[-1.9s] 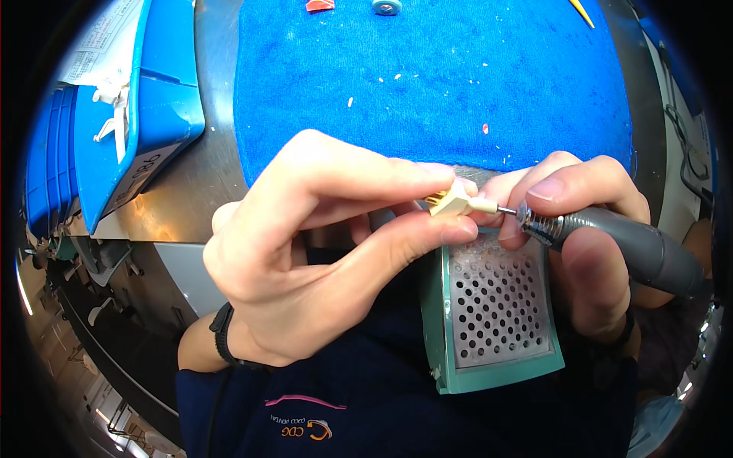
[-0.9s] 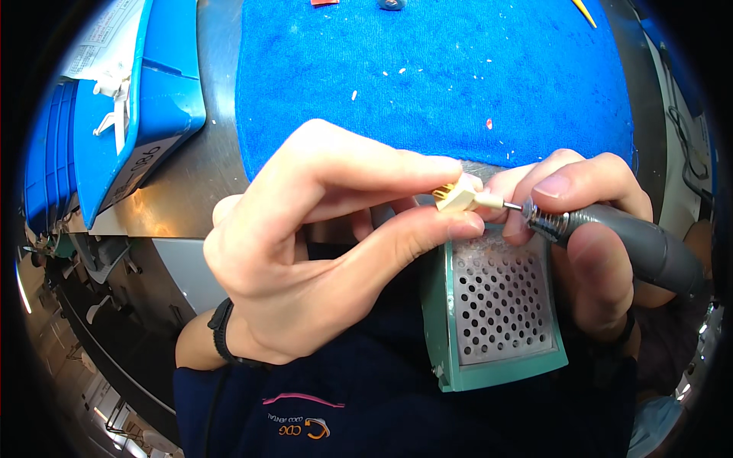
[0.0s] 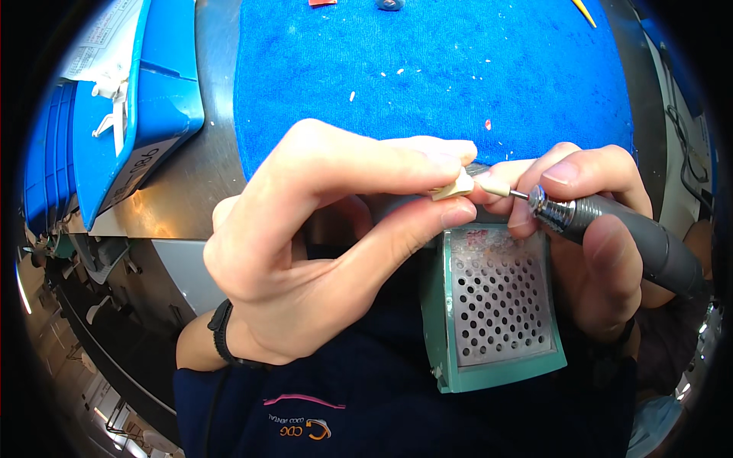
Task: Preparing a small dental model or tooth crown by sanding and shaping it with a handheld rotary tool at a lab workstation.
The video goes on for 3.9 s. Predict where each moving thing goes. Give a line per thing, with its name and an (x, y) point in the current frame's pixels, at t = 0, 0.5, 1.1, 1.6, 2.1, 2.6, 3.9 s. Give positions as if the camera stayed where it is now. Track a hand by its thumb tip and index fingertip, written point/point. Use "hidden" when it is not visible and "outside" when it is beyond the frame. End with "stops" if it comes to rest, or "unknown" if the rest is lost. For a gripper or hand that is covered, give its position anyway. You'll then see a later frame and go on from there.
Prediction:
small cream dental model with brass pins: (456, 185) (459, 192) (459, 198) stops
left hand: (415, 206)/(400, 156) (424, 219)/(407, 170) (422, 217)/(413, 176) (430, 224)/(420, 181) (430, 225)/(411, 175) (426, 222)/(413, 180) (435, 224)/(410, 178)
right hand: (617, 236)/(537, 177) (599, 245)/(530, 175) (604, 238)/(527, 186) (603, 246)/(528, 181) (599, 247)/(526, 183) (608, 236)/(531, 190) (607, 245)/(530, 188)

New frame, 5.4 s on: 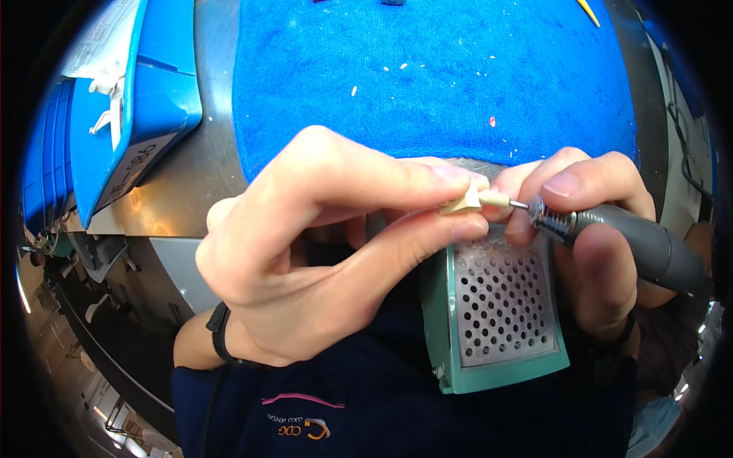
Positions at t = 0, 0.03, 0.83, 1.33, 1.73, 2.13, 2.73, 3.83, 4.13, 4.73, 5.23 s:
small cream dental model with brass pins: (467, 198) (468, 197) (468, 195) (459, 185) (470, 182) (457, 186) (462, 197) (462, 205) (462, 207) (461, 213) (458, 195)
left hand: (433, 221)/(418, 175) (433, 221)/(419, 176) (428, 221)/(412, 170) (423, 214)/(414, 149) (426, 212)/(445, 139) (421, 208)/(426, 144) (419, 213)/(426, 156) (426, 222)/(437, 163) (428, 227)/(436, 171) (421, 230)/(438, 182) (414, 215)/(424, 159)
right hand: (608, 248)/(539, 188) (605, 249)/(538, 188) (612, 250)/(540, 177) (624, 235)/(542, 176) (630, 238)/(548, 175) (620, 239)/(549, 187) (606, 237)/(537, 179) (604, 245)/(534, 194) (613, 243)/(542, 192) (586, 255)/(529, 198) (614, 242)/(537, 192)

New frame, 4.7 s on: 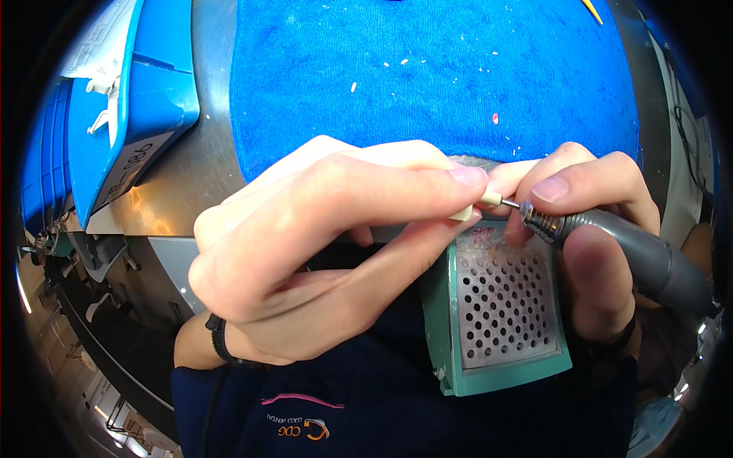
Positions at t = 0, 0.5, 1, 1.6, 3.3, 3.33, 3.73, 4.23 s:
small cream dental model with brass pins: (464, 212) (461, 194) (463, 195) (462, 201) (457, 197) (453, 196) (463, 183) (465, 193)
left hand: (423, 229)/(441, 180) (416, 215)/(427, 157) (424, 212)/(437, 152) (436, 216)/(432, 175) (429, 220)/(415, 166) (425, 218)/(410, 161) (419, 206)/(421, 132) (424, 211)/(421, 154)
right hand: (592, 256)/(533, 197) (620, 243)/(541, 192) (628, 243)/(543, 180) (613, 247)/(539, 186) (634, 237)/(547, 185) (632, 235)/(545, 183) (635, 242)/(544, 181) (628, 245)/(543, 182)

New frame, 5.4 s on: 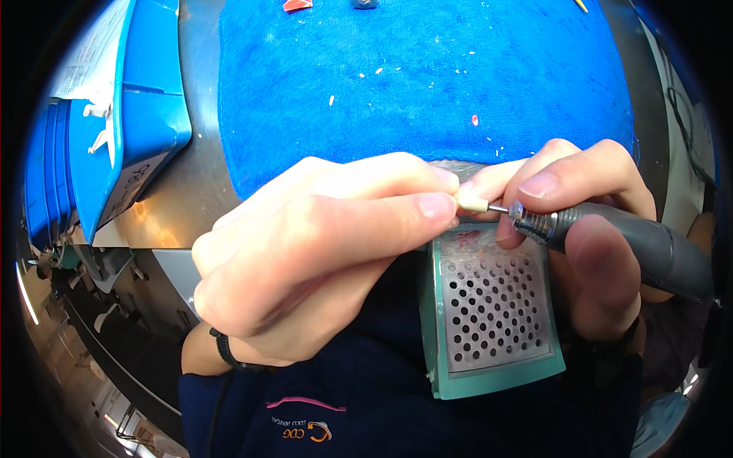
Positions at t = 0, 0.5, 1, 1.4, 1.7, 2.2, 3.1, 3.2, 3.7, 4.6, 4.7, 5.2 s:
small cream dental model with brass pins: (454, 203) (436, 212) (453, 205) (444, 200) (445, 205) (445, 200) (444, 207) (441, 206) (444, 207) (445, 206) (436, 206) (433, 196)
gray handheld rotary tool: (608, 234) (612, 240) (612, 226) (611, 227) (610, 225) (610, 222) (606, 228) (601, 226) (604, 232) (604, 233) (598, 231) (606, 218)
left hand: (411, 222)/(411, 206) (408, 235)/(418, 222) (413, 234)/(426, 185) (404, 220)/(402, 163) (397, 223)/(402, 170) (394, 219)/(400, 164) (409, 228)/(415, 177) (408, 228)/(413, 178) (406, 227)/(409, 177) (407, 231)/(406, 184) (404, 229)/(402, 184) (398, 221)/(385, 170)
right hand: (631, 234)/(542, 194) (630, 267)/(542, 209) (614, 235)/(527, 192) (625, 234)/(538, 188) (612, 232)/(524, 186) (604, 228)/(525, 186) (596, 236)/(523, 191) (594, 234)/(521, 190) (599, 232)/(522, 187) (622, 253)/(540, 194) (597, 244)/(520, 196) (606, 228)/(520, 181)

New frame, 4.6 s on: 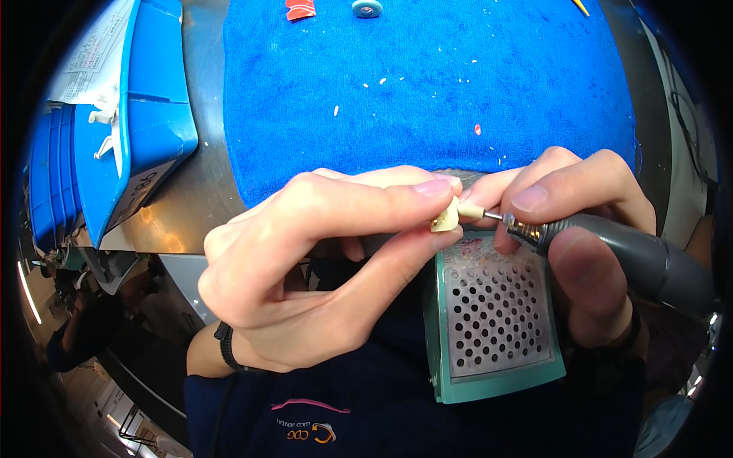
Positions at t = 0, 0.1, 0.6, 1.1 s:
small cream dental model with brass pins: (446, 216) (436, 217) (434, 207) (429, 208)
gray handheld rotary tool: (605, 245) (598, 243) (607, 229) (608, 238)
left hand: (408, 241)/(406, 195) (405, 239)/(402, 196) (399, 231)/(384, 182) (403, 226)/(377, 166)
right hand: (622, 266)/(541, 205) (597, 258)/(520, 207) (606, 241)/(520, 192) (623, 247)/(524, 195)

